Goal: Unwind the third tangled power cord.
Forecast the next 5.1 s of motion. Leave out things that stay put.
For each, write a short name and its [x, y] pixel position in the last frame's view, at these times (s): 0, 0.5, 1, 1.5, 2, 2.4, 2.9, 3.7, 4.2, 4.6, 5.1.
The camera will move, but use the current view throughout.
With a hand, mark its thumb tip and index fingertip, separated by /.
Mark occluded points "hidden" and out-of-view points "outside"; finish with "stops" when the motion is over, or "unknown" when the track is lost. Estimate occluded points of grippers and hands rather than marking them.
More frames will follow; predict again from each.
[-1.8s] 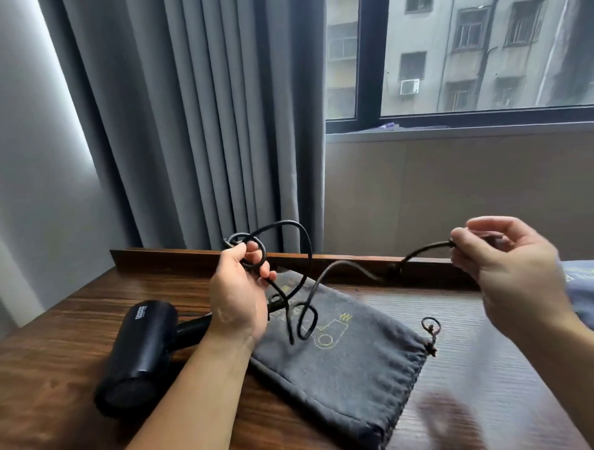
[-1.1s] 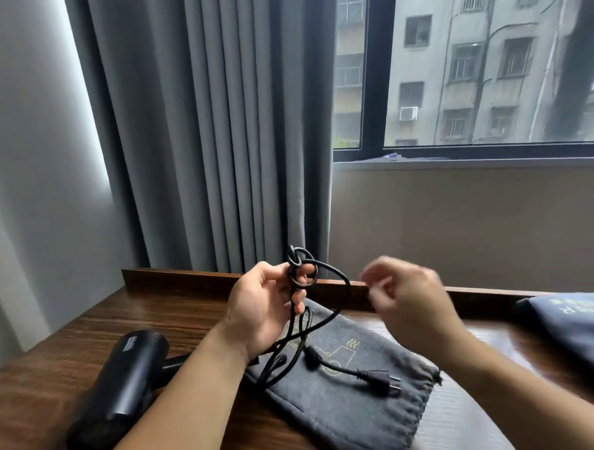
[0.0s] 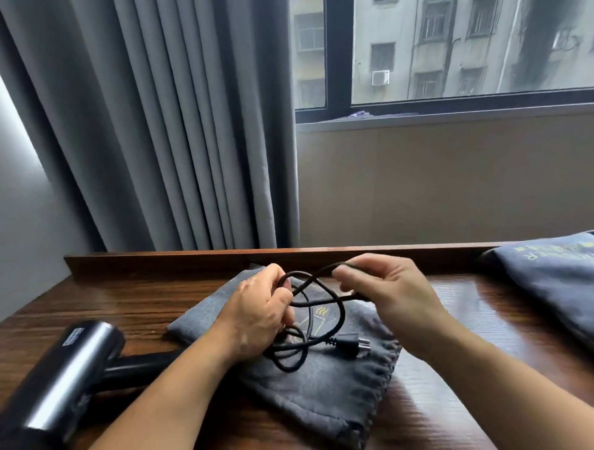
black power cord: [314, 315] [316, 316] [314, 316] [322, 310] [316, 323] [325, 311] [323, 327] [332, 305] [317, 328] [341, 317] [301, 288]
left hand: [286, 284]/[288, 295] [286, 281]/[290, 291] [297, 278]/[306, 278] [282, 269]/[293, 275] [290, 275]/[300, 281] [277, 277]/[290, 278] [284, 278]/[296, 280] [271, 275]/[278, 292] [279, 276]/[286, 290] [282, 283]/[286, 295] [252, 258]/[261, 227]
right hand: [336, 269]/[334, 276] [327, 276]/[339, 297] [319, 308]/[317, 269] [384, 244]/[374, 263] [322, 274]/[326, 279] [399, 266]/[391, 270] [332, 314]/[318, 312] [389, 254]/[380, 261] [327, 311]/[318, 300] [393, 232]/[394, 233] [370, 255]/[368, 260]

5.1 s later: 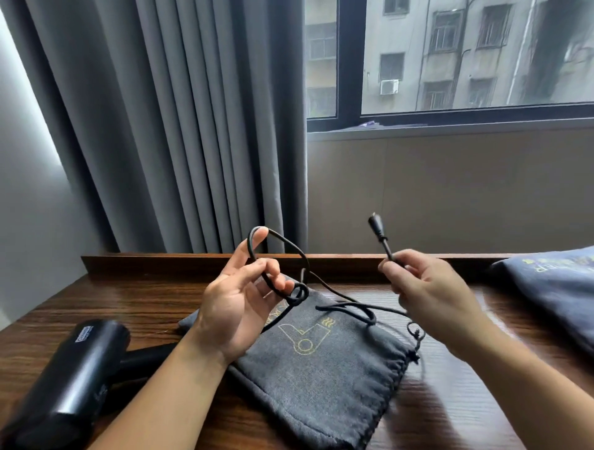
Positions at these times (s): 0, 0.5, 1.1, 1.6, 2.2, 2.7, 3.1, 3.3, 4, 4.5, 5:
black power cord: [311, 292] [307, 298] [346, 318] [351, 334] [346, 350] [345, 353] [343, 365] [343, 365] [344, 358] [345, 360] [345, 370]
left hand: [265, 262]/[274, 232] [266, 257]/[272, 246] [336, 315]/[320, 304] [309, 274]/[299, 271] [327, 297]/[333, 287] [313, 271]/[322, 275] [320, 281]/[322, 290] [320, 270]/[326, 281] [311, 273]/[313, 284] stops
right hand: [380, 262]/[377, 267] [328, 326]/[322, 313] [364, 246]/[358, 281] [376, 281]/[379, 306] [337, 293]/[334, 285] [329, 289]/[334, 280] [323, 301]/[351, 294] [326, 292]/[349, 295] [336, 281]/[334, 273] [332, 286]/[332, 275] [331, 291]/[327, 270]

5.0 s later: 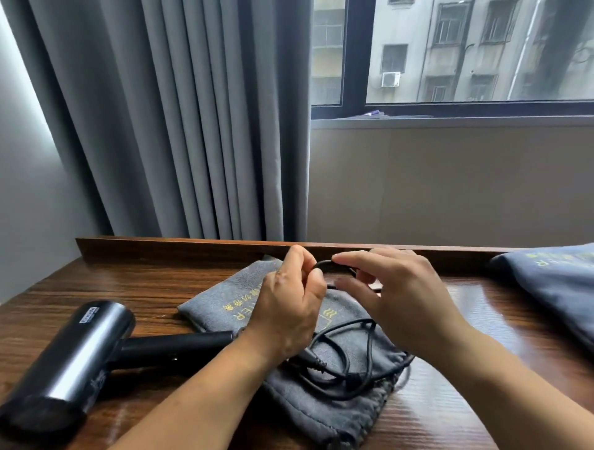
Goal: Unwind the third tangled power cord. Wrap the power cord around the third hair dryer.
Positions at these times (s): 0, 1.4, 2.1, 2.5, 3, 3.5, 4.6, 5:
black power cord: [348, 357] [357, 322] [349, 276] [337, 366] [358, 287] [351, 297] [379, 338] [365, 402]
left hand: [316, 263]/[316, 274] [305, 261]/[306, 272] [287, 256]/[287, 264] [311, 263]/[312, 275] [302, 267]/[300, 277] [311, 265]/[309, 275] [279, 278]/[271, 274] [137, 335]/[76, 297]
right hand: [336, 279]/[332, 258] [335, 277]/[335, 267] [437, 232]/[435, 235] [325, 288]/[314, 265] [416, 215]/[423, 226] [344, 306]/[322, 278] [374, 256]/[369, 260] [353, 313]/[364, 308]

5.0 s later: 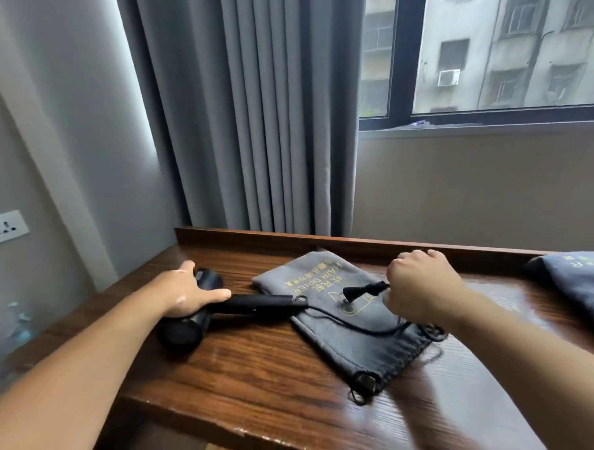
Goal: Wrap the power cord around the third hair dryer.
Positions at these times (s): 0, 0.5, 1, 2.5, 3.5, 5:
black hair dryer: [204, 306] [208, 276] [238, 256] [324, 303] [281, 234] [281, 238]
black power cord: [390, 329] [430, 320] [430, 320] [430, 320] [325, 278] [393, 323]
left hand: [231, 291]/[189, 264] [223, 282]/[203, 263] [255, 270]/[238, 228] [305, 280]/[323, 268] [293, 228]/[272, 215] [284, 273]/[275, 217]
right hand: [389, 291]/[399, 288] [280, 306]/[284, 262] [324, 288]/[323, 256] [391, 266]/[374, 216] [335, 297]/[347, 302] [337, 254]/[348, 254]

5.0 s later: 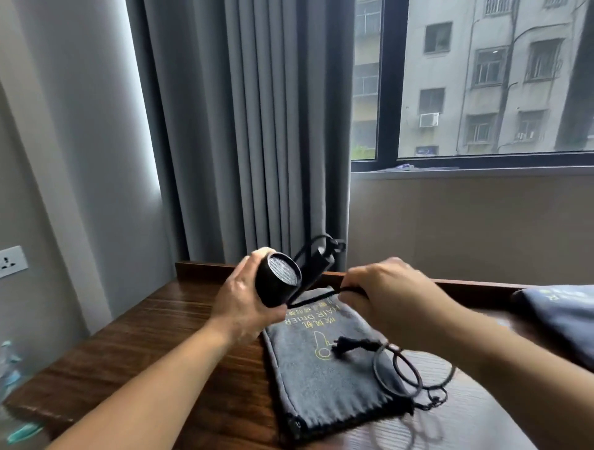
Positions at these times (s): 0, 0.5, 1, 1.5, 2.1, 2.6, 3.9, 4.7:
black hair dryer: [286, 276] [314, 328] [282, 259] [308, 304] [286, 249] [298, 267] [291, 281] [294, 293]
black power cord: [390, 353] [412, 324] [313, 320] [402, 320] [399, 358] [386, 343] [401, 311] [356, 254]
left hand: [286, 308]/[277, 255] [288, 353]/[320, 284] [299, 278]/[267, 234] [293, 331]/[311, 270] [292, 247]/[280, 231] [300, 295]/[290, 241] [277, 304]/[311, 262] [278, 319]/[293, 265]
right hand: [336, 291]/[346, 291] [355, 261]/[362, 268] [320, 322]/[327, 325] [352, 265]/[357, 261] [337, 291]/[340, 301] [377, 311]/[373, 314] [349, 214]/[389, 236] [359, 223]/[368, 223]

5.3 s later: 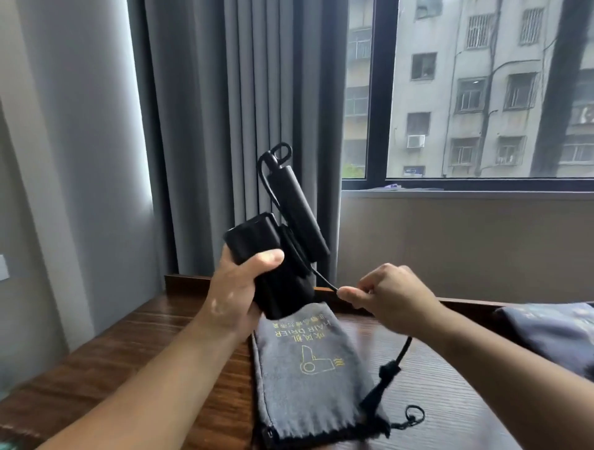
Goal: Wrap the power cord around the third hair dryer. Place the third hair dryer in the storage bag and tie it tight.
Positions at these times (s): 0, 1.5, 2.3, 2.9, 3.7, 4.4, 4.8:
black hair dryer: [280, 258] [314, 273] [357, 310] [395, 347] [472, 435] [390, 385] [373, 379]
black power cord: [325, 281] [336, 270] [377, 288] [407, 312] [433, 369] hidden hidden
gray drawstring storage bag: [314, 373] [314, 373] [314, 373] [314, 373] [342, 353] [328, 340] [328, 338]
left hand: [289, 258]/[280, 241] [329, 271]/[304, 256] [369, 325]/[344, 285] [335, 445]/[319, 392] [338, 341]/[354, 346] [345, 369]/[376, 318] [374, 395]/[376, 335]
right hand: [334, 288]/[363, 308] [339, 325]/[340, 315] [375, 305]/[378, 280] [423, 325]/[393, 320] [487, 395]/[437, 395] [386, 334]/[386, 354] [368, 333]/[382, 344]

